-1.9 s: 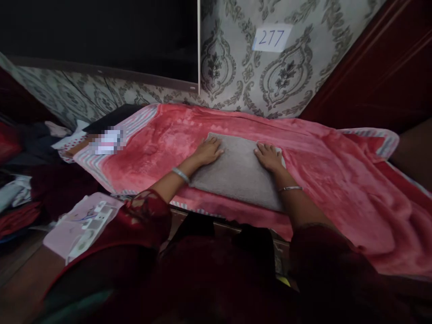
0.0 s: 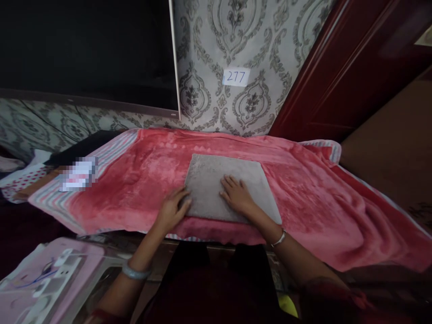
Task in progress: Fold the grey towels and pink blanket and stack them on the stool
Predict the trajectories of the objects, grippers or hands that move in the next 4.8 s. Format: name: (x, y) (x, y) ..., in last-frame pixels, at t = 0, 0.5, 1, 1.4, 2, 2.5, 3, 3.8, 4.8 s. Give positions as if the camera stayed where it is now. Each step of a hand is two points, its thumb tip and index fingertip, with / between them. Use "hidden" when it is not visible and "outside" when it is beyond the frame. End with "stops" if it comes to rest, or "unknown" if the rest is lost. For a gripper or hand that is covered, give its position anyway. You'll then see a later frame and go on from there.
left hand: (190, 199)/(192, 189) (200, 183)/(202, 172) (202, 166)/(204, 165) (207, 166)/(206, 160) (209, 165)/(208, 159) (221, 196)/(222, 183) (195, 192)/(191, 180) (193, 184)/(191, 174) (210, 194)/(202, 182)
right hand: (219, 191)/(218, 179) (215, 177)/(215, 166) (227, 167)/(227, 159) (219, 165)/(221, 158) (245, 175)/(248, 165) (234, 200)/(234, 186) (270, 206)/(267, 193) (269, 207)/(267, 194) (234, 210)/(220, 195)

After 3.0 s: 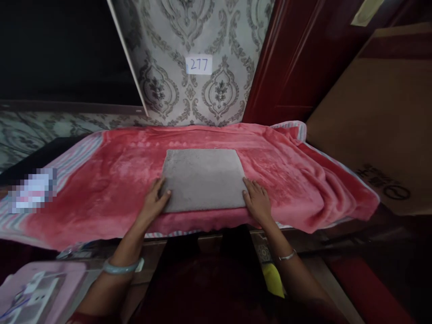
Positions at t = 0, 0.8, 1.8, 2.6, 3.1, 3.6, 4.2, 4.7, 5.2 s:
folded grey towel: (203, 178) (201, 180) (201, 177) (184, 202) (184, 204) (184, 206) (183, 209) (188, 174) (195, 185)
left hand: (171, 190)/(167, 179) (166, 183)/(165, 173) (184, 189)/(176, 179) (150, 214)/(147, 206) (150, 215)/(147, 207) (148, 217)/(148, 207) (150, 216)/(148, 210) (147, 158)/(153, 156) (168, 180)/(160, 165)
right hand: (245, 191)/(243, 180) (245, 192)/(243, 180) (212, 201)/(197, 189) (198, 161)/(200, 161) (188, 169)/(192, 169) (190, 176)/(189, 177) (192, 179)/(188, 177) (215, 160)/(211, 159) (220, 173)/(219, 173)

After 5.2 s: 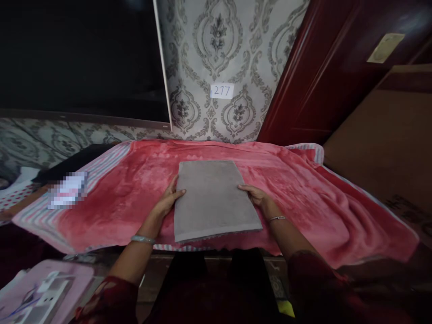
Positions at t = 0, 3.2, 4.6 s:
folded grey towel: (213, 198) (400, 256) hidden

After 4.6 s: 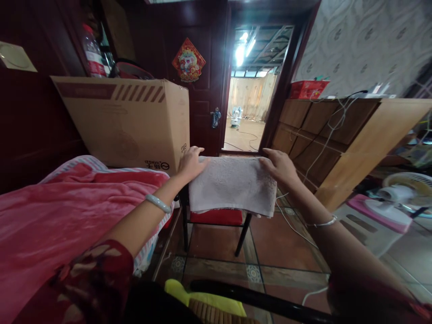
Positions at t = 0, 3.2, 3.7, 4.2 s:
folded grey towel: (232, 180) (203, 194) stops
right hand: (257, 159)/(258, 152) (49, 308)/(40, 296) (130, 189)/(130, 182) (132, 187)/(133, 187)

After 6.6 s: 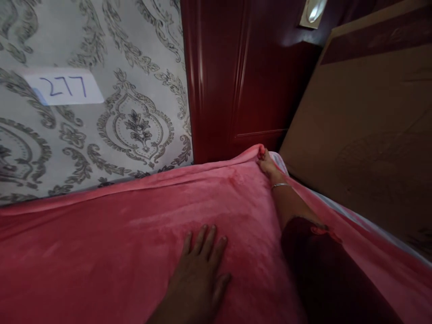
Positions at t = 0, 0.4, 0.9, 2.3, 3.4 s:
pink blanket with striped trim: (125, 259) (125, 259) (125, 259) (125, 259) (128, 294)
left hand: (226, 274)/(228, 238) (224, 266)/(226, 235) (225, 265)/(225, 235) (225, 260)/(225, 231) (225, 255)/(224, 226)
right hand: (256, 158)/(259, 144) (296, 177)/(296, 181) (304, 179)/(300, 182) (335, 203)/(342, 214) (425, 274)/(430, 279)

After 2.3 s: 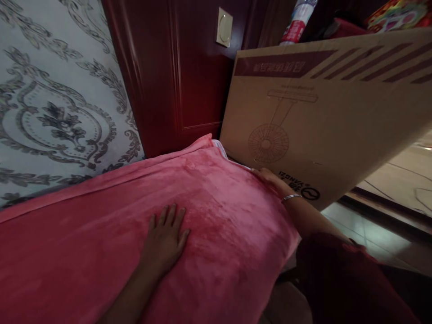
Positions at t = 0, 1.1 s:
pink blanket with striped trim: (101, 257) (104, 265)
right hand: (249, 171)/(253, 177) (280, 195)/(283, 197)

